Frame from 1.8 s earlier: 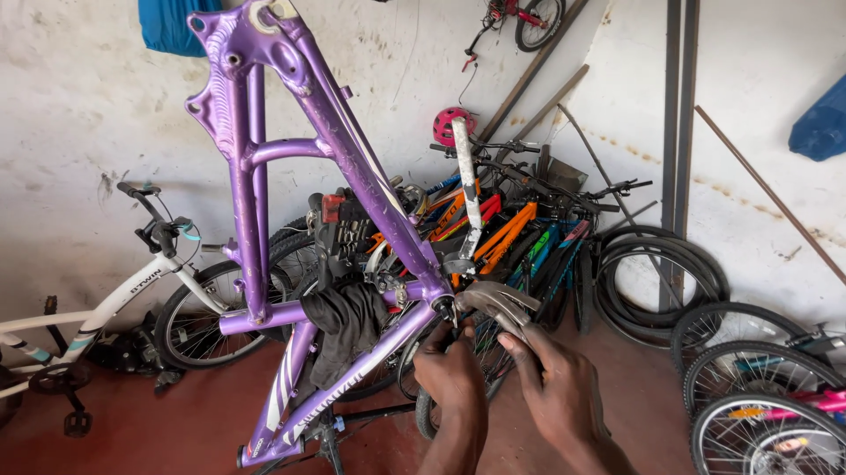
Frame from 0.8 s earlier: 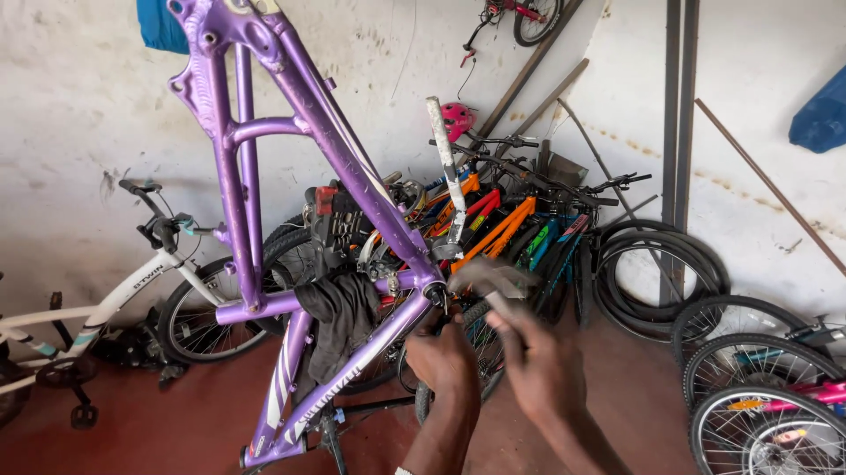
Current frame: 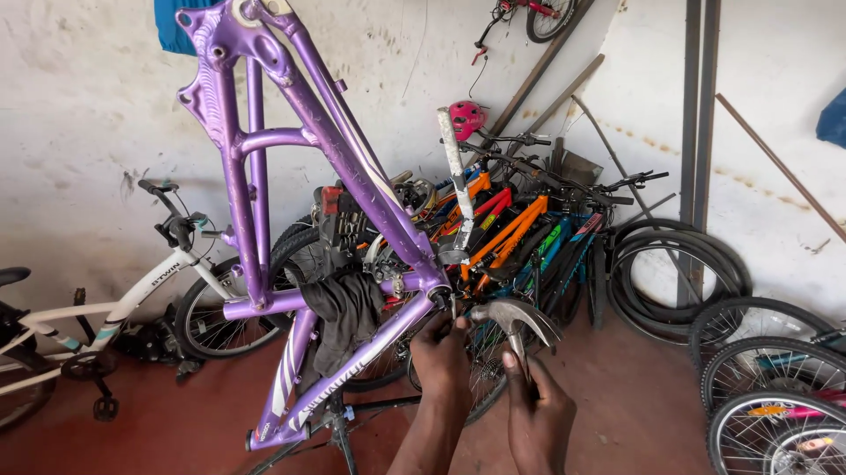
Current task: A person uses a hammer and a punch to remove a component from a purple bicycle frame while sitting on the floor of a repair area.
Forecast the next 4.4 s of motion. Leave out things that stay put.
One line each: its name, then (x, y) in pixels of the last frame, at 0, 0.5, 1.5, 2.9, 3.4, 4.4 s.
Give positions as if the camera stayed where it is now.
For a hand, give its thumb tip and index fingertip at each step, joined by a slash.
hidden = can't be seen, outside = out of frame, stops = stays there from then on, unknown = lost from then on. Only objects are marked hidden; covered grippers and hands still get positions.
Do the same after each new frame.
purple bicycle frame: (346, 169) (346, 169) (346, 169) (351, 167) (358, 168) (382, 200)
steel claw hammer: (517, 340) (522, 338) (515, 310) (542, 317) (546, 305) (542, 319)
black-handled punch: (453, 311) (454, 312) (446, 309) (482, 312) (489, 306) (488, 301)
left hand: (461, 322)/(460, 311) (456, 321)/(462, 305) (444, 318)/(445, 300) (450, 310)/(471, 270) (441, 293)/(445, 260) (456, 251)/(378, 197)
right hand: (507, 361)/(504, 355) (513, 362)/(508, 353) (509, 335)/(511, 318) (499, 330)/(516, 351) (508, 320)/(516, 338) (508, 326)/(505, 353)

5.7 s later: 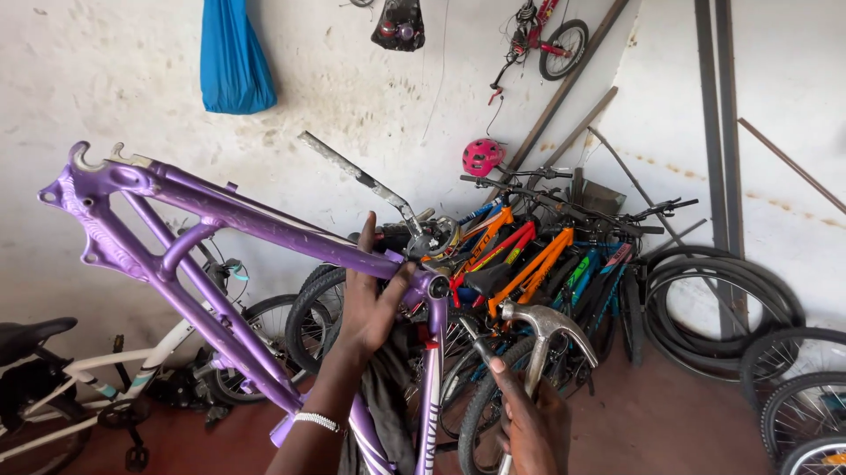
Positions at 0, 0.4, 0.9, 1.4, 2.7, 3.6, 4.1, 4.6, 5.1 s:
purple bicycle frame: (284, 237) (288, 242) (281, 219) stops
steel claw hammer: (538, 356) (539, 326) (531, 296) (510, 244) (592, 229) (573, 215) (548, 221) (595, 191) (601, 170)
black-handled punch: (481, 347) (482, 317) (477, 306) (464, 273) (465, 260) stops
left hand: (419, 270)/(372, 214) (411, 283)/(360, 276) (434, 326)/(479, 282) (471, 295)/(481, 285) (458, 278)/(468, 270) (455, 270)/(459, 264) (461, 272)/(460, 261) (463, 278)/(458, 265) (463, 278)/(457, 268)
right hand: (502, 369)/(502, 389) (499, 338)/(507, 354) (486, 322)/(503, 326) (476, 272)/(493, 279) (583, 271)/(588, 236) (570, 245)/(571, 221) (554, 246)/(551, 235) (602, 219)/(605, 209) (608, 199)/(598, 186)

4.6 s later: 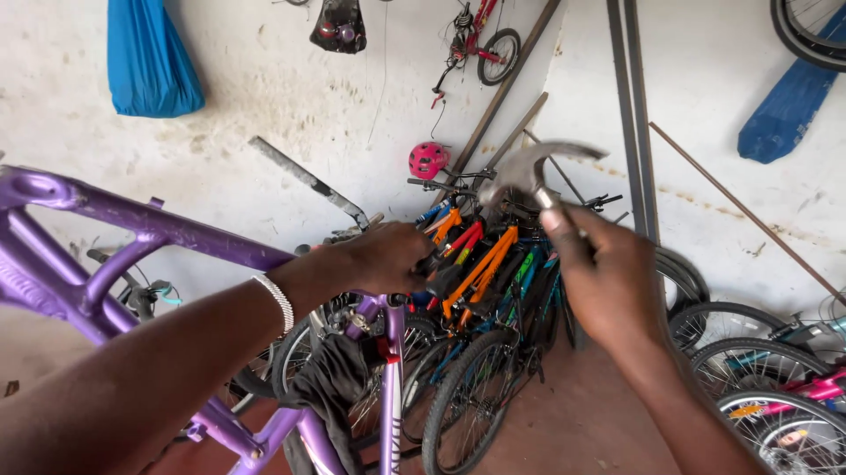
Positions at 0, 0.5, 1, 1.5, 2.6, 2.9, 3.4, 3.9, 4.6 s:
purple bicycle frame: (225, 247) (225, 247) (225, 247) (225, 247) (225, 247) (225, 247) (225, 247) (225, 247) (176, 327)
steel claw hammer: (543, 195) (549, 177) (556, 190) (547, 187) (514, 227) (496, 243) (497, 266) (462, 270) (322, 305)
black-handled punch: (427, 263) (427, 264) (427, 263) (425, 265) (423, 266) (425, 261) (431, 209) (447, 235) hidden
left hand: (421, 286)/(415, 273) (421, 287)/(414, 276) (424, 288)/(414, 277) (422, 288)/(416, 275) (421, 284)/(416, 274) (426, 280)/(419, 273) (429, 233)/(432, 243) (489, 312)/(481, 268) (319, 317)/(330, 291)
right hand: (552, 223)/(553, 212) (557, 205)/(546, 192) (562, 218)/(557, 201) (554, 210)/(541, 206) (521, 245)/(515, 248) (515, 264)/(506, 268) (504, 281)/(477, 285) (451, 312)/(453, 301) (416, 319)/(408, 350)

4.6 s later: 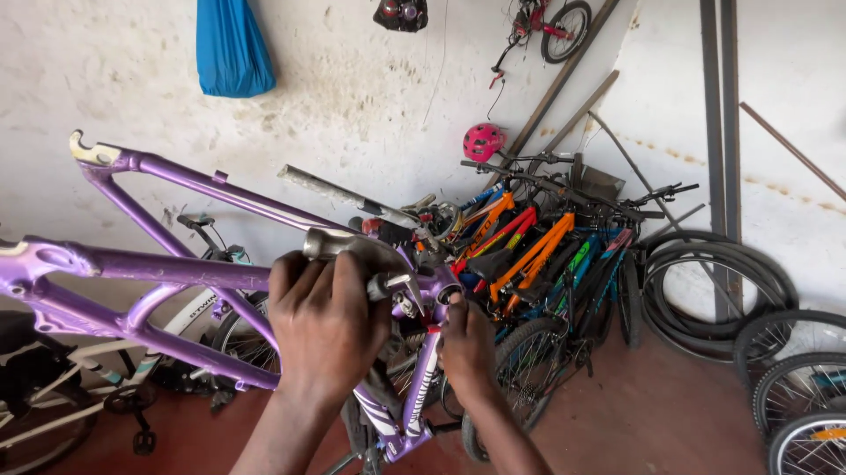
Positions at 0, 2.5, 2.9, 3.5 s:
steel claw hammer: (370, 270) hidden hidden outside

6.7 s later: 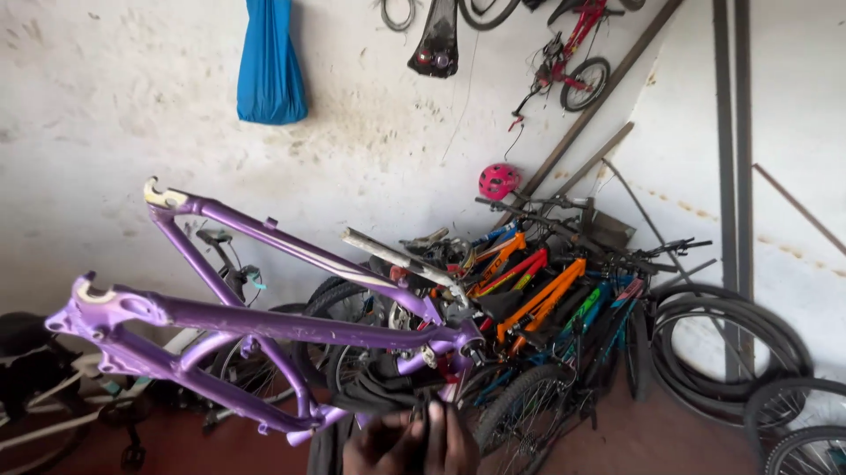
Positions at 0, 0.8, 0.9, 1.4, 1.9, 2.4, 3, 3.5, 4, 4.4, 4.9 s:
purple bicycle frame: (311, 330) (311, 330) (311, 330) (311, 330) (311, 330) (311, 330) (311, 330) (311, 330) (311, 330) (296, 331) (289, 329)
dark grey rag: (364, 393) (364, 393) (383, 392) (391, 393) (382, 388) (389, 388) (382, 392) (390, 400) (377, 381) (380, 404) (379, 400)
black bottom bracket cup: (420, 406) (438, 402) (444, 395) (455, 408) (443, 393) (461, 400) (487, 411) (480, 390) (501, 361) (498, 358) (486, 355)
left hand: (415, 434)/(411, 425) (434, 432)/(431, 416) (427, 431)/(401, 416) (435, 415)/(428, 406) (447, 405)/(437, 391) (463, 398)/(467, 417) (443, 387)/(449, 405) (440, 382)/(463, 401) (410, 391)/(396, 410) (438, 399)/(387, 379) (435, 397)/(380, 382)
right hand: (431, 412)/(415, 417) (456, 369)/(426, 391) (453, 368)/(429, 384) (436, 425)/(434, 403) (454, 381)/(437, 413) (488, 370)/(464, 398) (485, 417)/(463, 382) (497, 404)/(470, 391) (509, 395)/(501, 377) (485, 381)/(505, 345) (467, 367)/(494, 339)

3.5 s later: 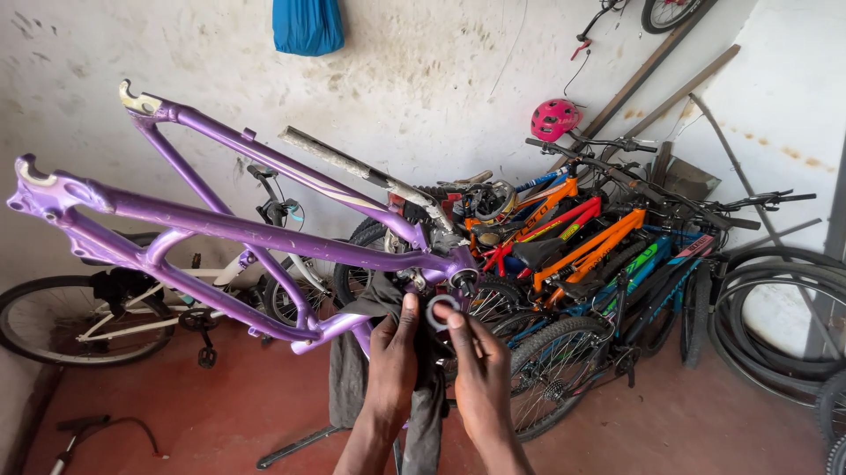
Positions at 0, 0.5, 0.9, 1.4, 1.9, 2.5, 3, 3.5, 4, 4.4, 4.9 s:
dark grey rag: (383, 323) (375, 305) (381, 328) (379, 324) (380, 321) (381, 320) (380, 319) stops
black bottom bracket cup: (443, 311) (461, 282) (462, 280) (454, 278) (456, 273) (457, 275) (453, 277) (459, 276) (459, 281) (459, 274) (458, 273)
left hand: (408, 301)/(433, 324) (380, 307)/(368, 323) (417, 322)/(372, 299) (412, 320)/(365, 300) (414, 318)/(364, 299) (415, 322)/(367, 297) (414, 320)/(365, 305) (416, 320)/(368, 288) (415, 320)/(365, 305) stops
right hand: (454, 325)/(435, 312) (463, 316)/(459, 298) (447, 302)/(471, 268) (435, 289)/(462, 262) (433, 284)/(468, 262) (435, 283)/(466, 265) (439, 288)/(461, 264) (434, 275)/(468, 275) (489, 261)/(445, 295) (470, 276)/(479, 277) (470, 270)/(460, 298)

